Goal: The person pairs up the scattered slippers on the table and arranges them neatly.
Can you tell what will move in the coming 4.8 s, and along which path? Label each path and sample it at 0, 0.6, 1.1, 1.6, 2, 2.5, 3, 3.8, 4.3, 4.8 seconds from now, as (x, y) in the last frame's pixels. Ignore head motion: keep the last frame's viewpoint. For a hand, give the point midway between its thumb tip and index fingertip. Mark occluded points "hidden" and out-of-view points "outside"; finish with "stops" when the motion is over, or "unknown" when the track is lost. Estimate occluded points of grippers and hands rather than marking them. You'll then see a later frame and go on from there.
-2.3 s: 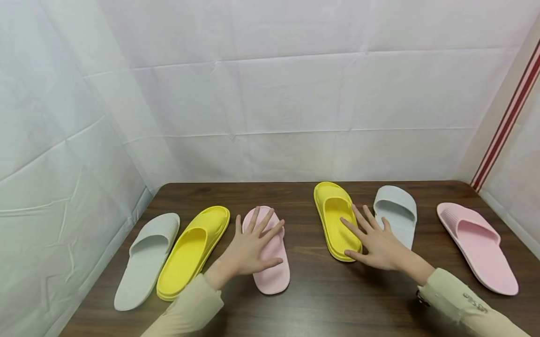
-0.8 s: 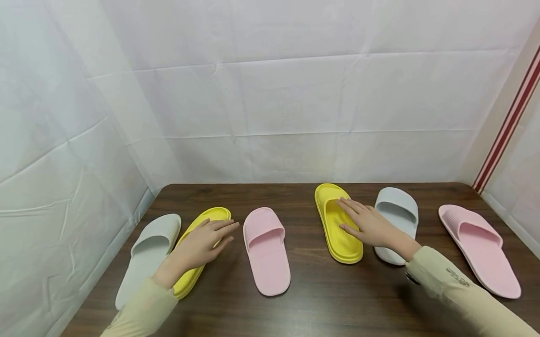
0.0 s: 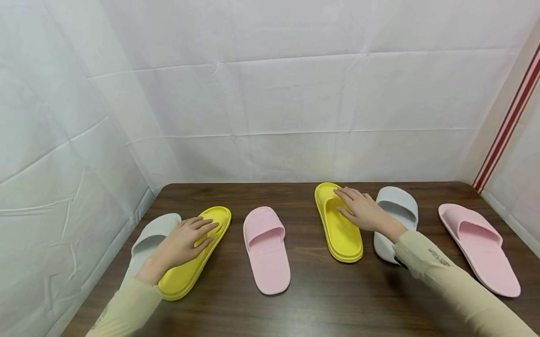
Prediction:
yellow slipper: (195, 254) (195, 254) (195, 254) (195, 254) (194, 252) (195, 253) (197, 253) (196, 251) (203, 247) (216, 241)
left hand: (213, 228) (212, 224) (214, 225) (216, 223) (214, 220) (215, 220) (217, 221) (218, 221) (220, 216) (230, 208)
right hand: (327, 198) (324, 196) (319, 192) (318, 192) (317, 192) (317, 195) (317, 195) (317, 196) stops

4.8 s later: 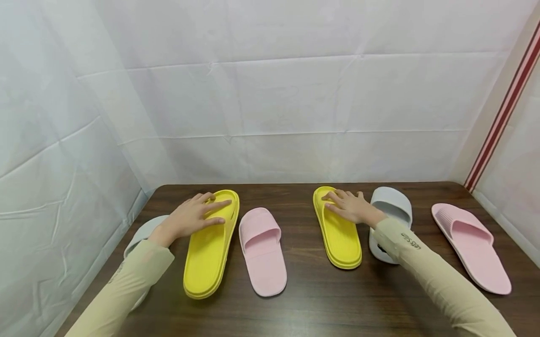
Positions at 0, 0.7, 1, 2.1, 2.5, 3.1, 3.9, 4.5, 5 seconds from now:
yellow slipper: (211, 242) (244, 231) (255, 230) (289, 232) (298, 235) (307, 243) stops
yellow slipper: (337, 227) (339, 228) (340, 230) (345, 235) (347, 237) (349, 239) stops
left hand: (226, 209) (255, 199) (264, 198) (295, 199) (305, 202) (315, 210) (314, 211) (308, 218) (312, 244)
right hand: (316, 200) (319, 201) (320, 202) (326, 206) (328, 207) (332, 208) (334, 209) (343, 219) (347, 240)

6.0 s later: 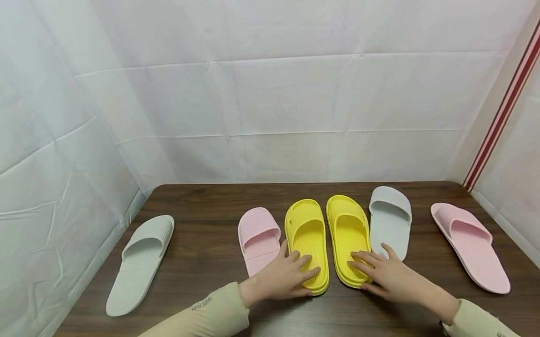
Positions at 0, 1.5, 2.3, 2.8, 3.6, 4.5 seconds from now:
yellow slipper: (307, 245) (310, 221) (310, 214) stops
yellow slipper: (349, 241) (346, 220) (344, 215) stops
left hand: (310, 276) (312, 246) (311, 238) (310, 238) (296, 231) (275, 229)
right hand: (344, 269) (339, 244) (338, 238) (339, 236) (370, 224) (398, 214)

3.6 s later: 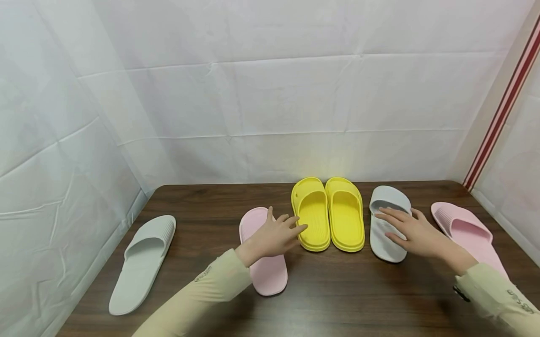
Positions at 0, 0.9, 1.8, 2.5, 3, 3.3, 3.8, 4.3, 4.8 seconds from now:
pink slipper: (471, 245) (471, 245) (471, 245) (471, 245) (470, 244) (469, 244) (469, 244) (460, 243) (440, 242)
left hand: (297, 231) (276, 229) (261, 224) (259, 225) (259, 223) (258, 224) (257, 226) (254, 226) (251, 226)
right hand: (371, 223) (398, 213) (428, 210) (432, 209) (430, 211) (429, 212) (429, 212) (423, 214) (408, 214)

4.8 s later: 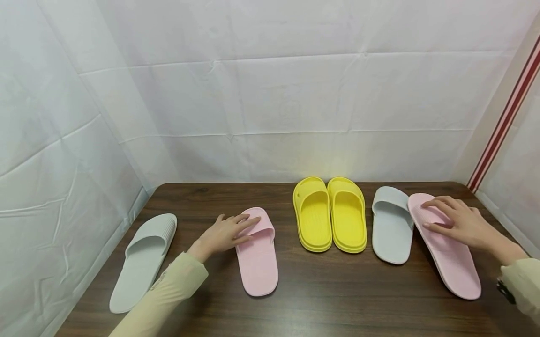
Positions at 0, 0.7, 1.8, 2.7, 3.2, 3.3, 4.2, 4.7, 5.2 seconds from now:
pink slipper: (256, 251) (250, 251) (243, 252) stops
pink slipper: (444, 244) (419, 244) (360, 249) (314, 247) (293, 247) (289, 248) (282, 255) stops
left hand: (252, 225) (248, 226) (240, 225) (239, 226) stops
right hand: (411, 215) (390, 215) (331, 223) (291, 219) (271, 217) (267, 218) (258, 224) (260, 226) (271, 236)

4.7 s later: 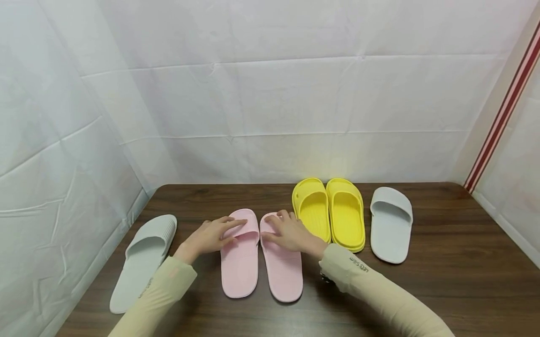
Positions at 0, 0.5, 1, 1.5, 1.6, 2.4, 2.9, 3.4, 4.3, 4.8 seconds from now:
pink slipper: (240, 253) (239, 253) (239, 253) (239, 253) (239, 253) (239, 248) (239, 236) (239, 226) (240, 216) (240, 214)
pink slipper: (282, 256) (281, 256) (281, 256) (281, 256) (281, 256) (279, 250) (276, 239) (275, 229) (274, 217) (274, 214)
left hand: (238, 227) (235, 228) (237, 254) (239, 273) (239, 275) (237, 273) (234, 259) (235, 248) (237, 235) (236, 234)
right hand: (259, 226) (270, 236) (278, 266) (279, 279) (279, 281) (278, 274) (273, 263) (271, 250) (269, 236) (268, 233)

